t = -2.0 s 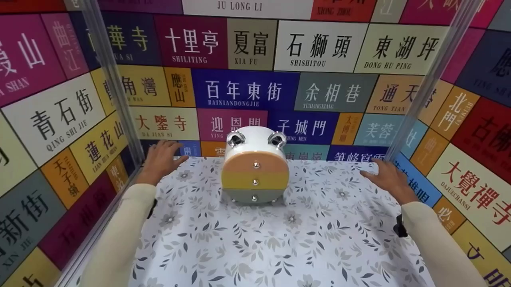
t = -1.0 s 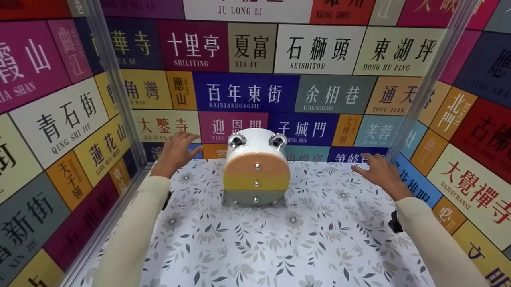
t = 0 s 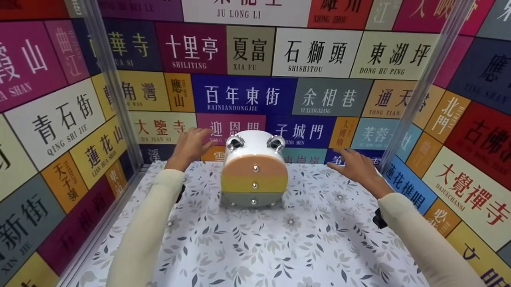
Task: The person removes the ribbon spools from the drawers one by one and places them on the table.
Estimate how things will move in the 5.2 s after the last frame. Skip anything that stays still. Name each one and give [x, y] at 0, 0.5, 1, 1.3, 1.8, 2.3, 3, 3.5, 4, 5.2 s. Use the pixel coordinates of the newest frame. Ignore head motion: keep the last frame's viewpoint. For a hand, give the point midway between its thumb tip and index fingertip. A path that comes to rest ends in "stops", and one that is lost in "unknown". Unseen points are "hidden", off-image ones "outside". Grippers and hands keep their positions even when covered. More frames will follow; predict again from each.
left hand: [221, 133] [227, 131] [236, 132] [240, 132] stops
right hand: [334, 152] [325, 150] [311, 151] [301, 153] [291, 155] [279, 158] [264, 167] [260, 167] [261, 164] [262, 171]

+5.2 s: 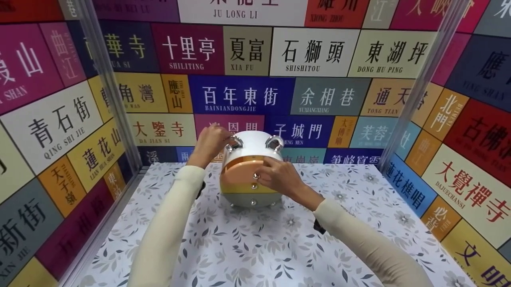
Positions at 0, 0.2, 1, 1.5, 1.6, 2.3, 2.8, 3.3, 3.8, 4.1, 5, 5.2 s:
orange drawer with silver knob: [253, 171] [253, 172] [253, 175] [253, 179] [253, 180] [253, 184] [254, 186] stops
right hand: [261, 172] [261, 173] [260, 178] [260, 182] [260, 183] [261, 191] [262, 194] [261, 196] [263, 196] [262, 195] [265, 168] [263, 170]

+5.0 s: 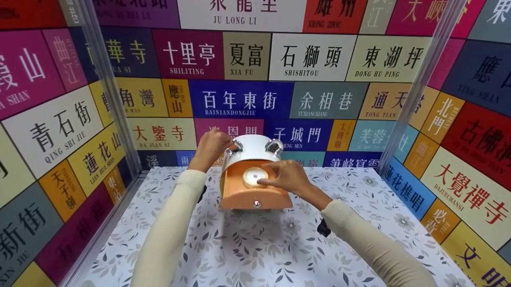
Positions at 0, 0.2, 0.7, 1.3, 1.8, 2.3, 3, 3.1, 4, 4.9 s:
cream ribbon spool: [255, 176] [255, 176] [254, 177] [253, 177] [255, 175] [258, 172] [273, 168] [276, 167] [310, 167] [328, 182]
right hand: [265, 171] [263, 173] [262, 176] [263, 179] [262, 175] [263, 172] [278, 167] [281, 167] [313, 168] [333, 182]

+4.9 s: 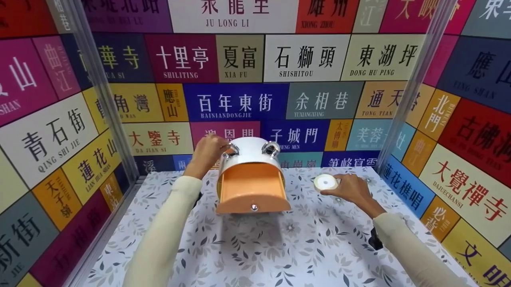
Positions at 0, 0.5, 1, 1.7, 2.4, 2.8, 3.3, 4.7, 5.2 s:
cream ribbon spool: [326, 183] [329, 193] [335, 202] [334, 206] stops
right hand: [331, 182] [336, 190] [342, 199] [341, 206] [340, 190] [337, 178] [315, 170] [272, 186] [263, 194]

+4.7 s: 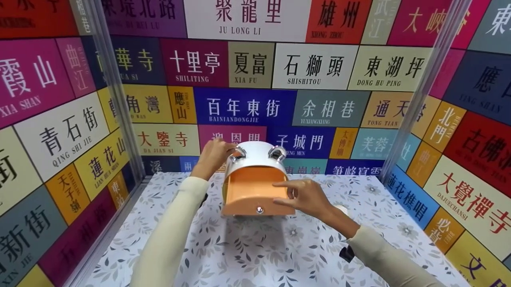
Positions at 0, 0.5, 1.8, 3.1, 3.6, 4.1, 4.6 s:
orange drawer with silver knob: [258, 196] [258, 196] [257, 197] [256, 186] [255, 180] stops
right hand: [278, 190] [269, 197] [264, 208] [263, 190] [263, 182] [262, 178] [262, 176]

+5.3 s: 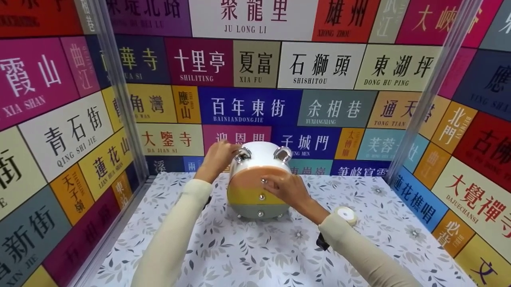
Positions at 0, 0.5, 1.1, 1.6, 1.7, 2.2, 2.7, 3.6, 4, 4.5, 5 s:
yellow drawer with silver knob: [259, 197] [259, 197] [259, 197] [261, 196] [261, 196] [261, 197] [262, 202] [265, 211] [264, 213] stops
right hand: [267, 179] [267, 187] [269, 194] [269, 193] [269, 192] [270, 193] [270, 199] [273, 213] [270, 216] [271, 219] [270, 220]

